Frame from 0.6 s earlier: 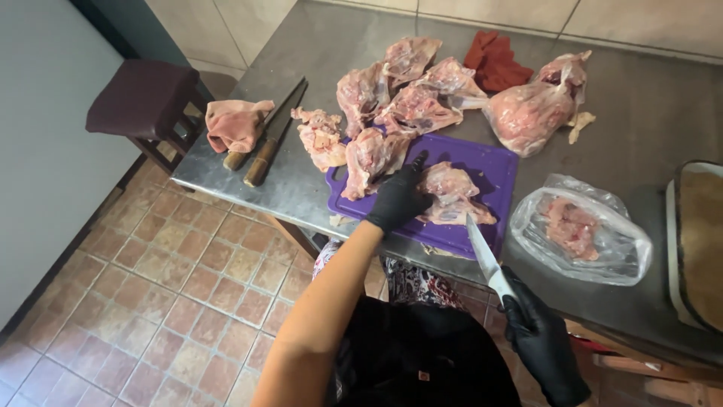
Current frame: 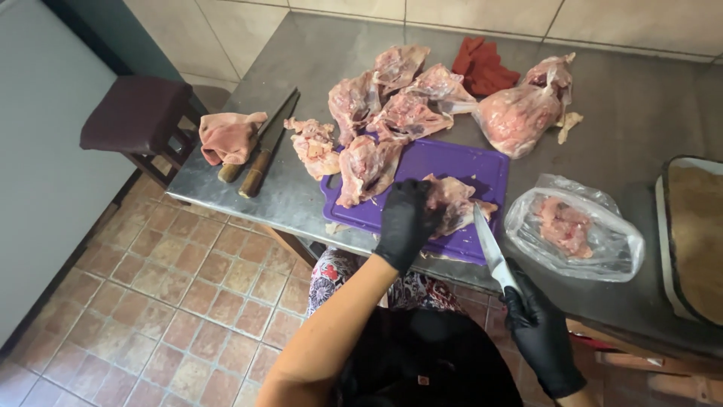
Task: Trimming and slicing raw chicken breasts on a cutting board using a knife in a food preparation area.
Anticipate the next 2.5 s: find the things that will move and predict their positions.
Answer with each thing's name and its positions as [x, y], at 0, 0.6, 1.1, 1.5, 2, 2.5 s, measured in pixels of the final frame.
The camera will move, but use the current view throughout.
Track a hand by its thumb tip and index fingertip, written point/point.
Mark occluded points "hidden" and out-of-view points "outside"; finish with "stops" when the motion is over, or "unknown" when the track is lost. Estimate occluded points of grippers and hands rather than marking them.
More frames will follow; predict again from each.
white-handled knife: [495, 258] [484, 239] [469, 230] [461, 210] [452, 208] [457, 238]
left hand: [444, 207]/[432, 187] [448, 197]/[443, 183] [438, 195]/[435, 191] [440, 197]/[433, 191] [434, 194]/[427, 189] [435, 184]/[434, 181]
right hand: [509, 293]/[510, 262] [494, 272]/[498, 244] [474, 251]/[477, 230] [468, 239]/[468, 217] [459, 230]/[456, 212] [470, 260]/[471, 237]

